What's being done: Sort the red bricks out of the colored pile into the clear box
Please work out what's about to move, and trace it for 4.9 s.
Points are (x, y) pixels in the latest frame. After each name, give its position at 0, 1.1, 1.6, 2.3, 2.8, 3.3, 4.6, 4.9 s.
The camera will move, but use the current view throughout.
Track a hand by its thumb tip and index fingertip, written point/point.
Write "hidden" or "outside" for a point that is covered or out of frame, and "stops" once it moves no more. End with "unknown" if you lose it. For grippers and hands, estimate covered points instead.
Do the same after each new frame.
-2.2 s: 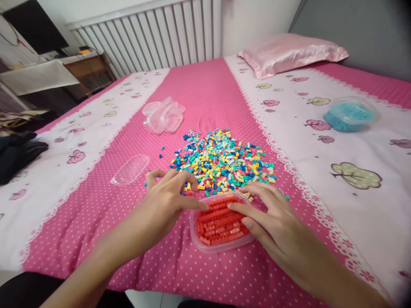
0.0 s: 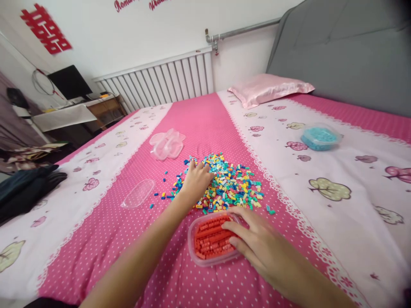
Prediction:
left hand: (213, 181)/(212, 178) (196, 226)/(196, 229) (195, 227)/(198, 231) (193, 229)/(198, 236) (192, 231)/(198, 237) (200, 225)/(202, 230) (232, 171)/(231, 163) (227, 176)/(225, 167)

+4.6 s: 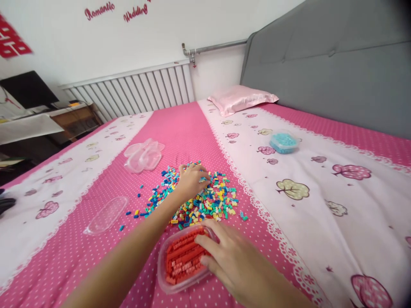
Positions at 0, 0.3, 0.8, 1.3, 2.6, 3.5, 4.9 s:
clear box of red bricks: (186, 257) (186, 256) (186, 256) (187, 256) (189, 256) (196, 259) (196, 260)
left hand: (210, 181)/(208, 174) (205, 187)/(203, 178) (200, 188)/(201, 189) (203, 193)/(205, 193) (207, 194)/(205, 197) (159, 248)/(163, 248) (169, 248)/(170, 259)
right hand: (204, 253)/(194, 244) (204, 254)/(195, 246) (204, 256)/(195, 248) (205, 255)/(194, 246) (207, 255)/(195, 249) (209, 260)/(196, 252) (209, 260)/(196, 253)

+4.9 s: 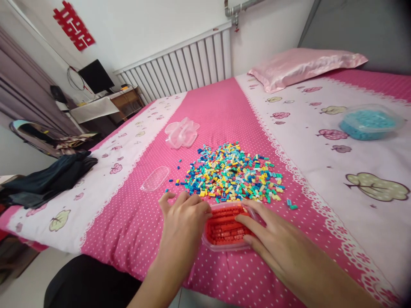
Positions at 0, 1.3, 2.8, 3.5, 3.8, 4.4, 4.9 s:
left hand: (207, 210)/(209, 220) (208, 218)/(211, 222) (220, 218)/(222, 221) (197, 215)/(201, 218) (174, 203)/(177, 200) (208, 196)/(211, 193) (208, 197)/(211, 194)
right hand: (248, 229)/(233, 220) (250, 228)/(239, 220) (258, 221)/(248, 212) (260, 220)/(247, 208) (284, 199)/(277, 190) (282, 199)/(277, 186) (285, 201)/(275, 192)

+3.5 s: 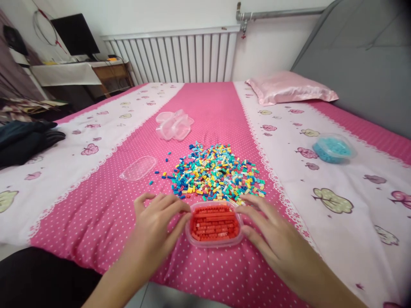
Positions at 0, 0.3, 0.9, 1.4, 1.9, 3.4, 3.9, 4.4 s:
left hand: (184, 211)/(188, 215) (159, 197)/(162, 194) (195, 194)/(198, 191) (196, 194)/(198, 192) (198, 193)/(203, 185) (177, 193)/(183, 191) (174, 194)/(182, 192) (190, 161)/(191, 156)
right hand: (246, 221)/(234, 209) (268, 204)/(261, 195) (263, 203)/(259, 192) (265, 206)/(258, 197) (256, 199)/(251, 187) (248, 175)/(245, 166) (226, 170)/(229, 162) (229, 167)/(231, 161)

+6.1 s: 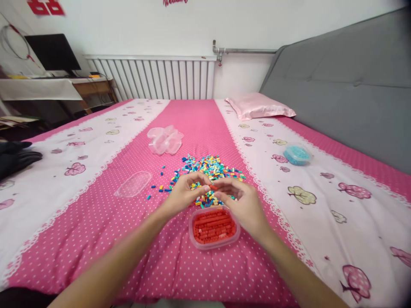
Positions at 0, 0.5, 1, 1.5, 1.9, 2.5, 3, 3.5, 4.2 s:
clear box of red bricks: (214, 227) (214, 227) (214, 227) (214, 227) (211, 231) (209, 234) stops
small red brick: (213, 187) (218, 194) (218, 201) (213, 219) hidden hidden hidden hidden hidden
left hand: (213, 186)/(209, 187) (219, 193)/(215, 195) (220, 202)/(217, 201) (195, 239)/(198, 231) (199, 246)/(190, 223) (199, 247)/(189, 225) (200, 249)/(190, 226) (204, 259)/(190, 228) (203, 259)/(189, 228)
right hand: (215, 191)/(214, 184) (220, 195)/(234, 184) (224, 199)/(235, 192) (221, 217)/(213, 221) (207, 228)/(200, 238) (202, 228)/(197, 237) (204, 228)/(197, 233) (203, 231)/(197, 241) (200, 226)/(195, 230)

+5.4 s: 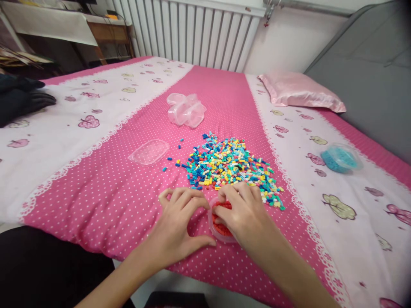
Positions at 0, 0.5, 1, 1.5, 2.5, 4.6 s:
clear box of red bricks: (225, 222) (226, 222) (227, 221) (228, 221) (227, 221) (236, 219)
left hand: (220, 244)/(207, 211) (217, 236)/(208, 211) (220, 242)/(209, 211) (221, 245)/(209, 212) (220, 242)/(208, 212) (200, 153)/(198, 144)
right hand: (214, 212)/(220, 216) (214, 215)/(217, 215) (214, 214)/(216, 214) (214, 214)/(219, 217) (219, 209)/(221, 223) (269, 208)/(259, 210)

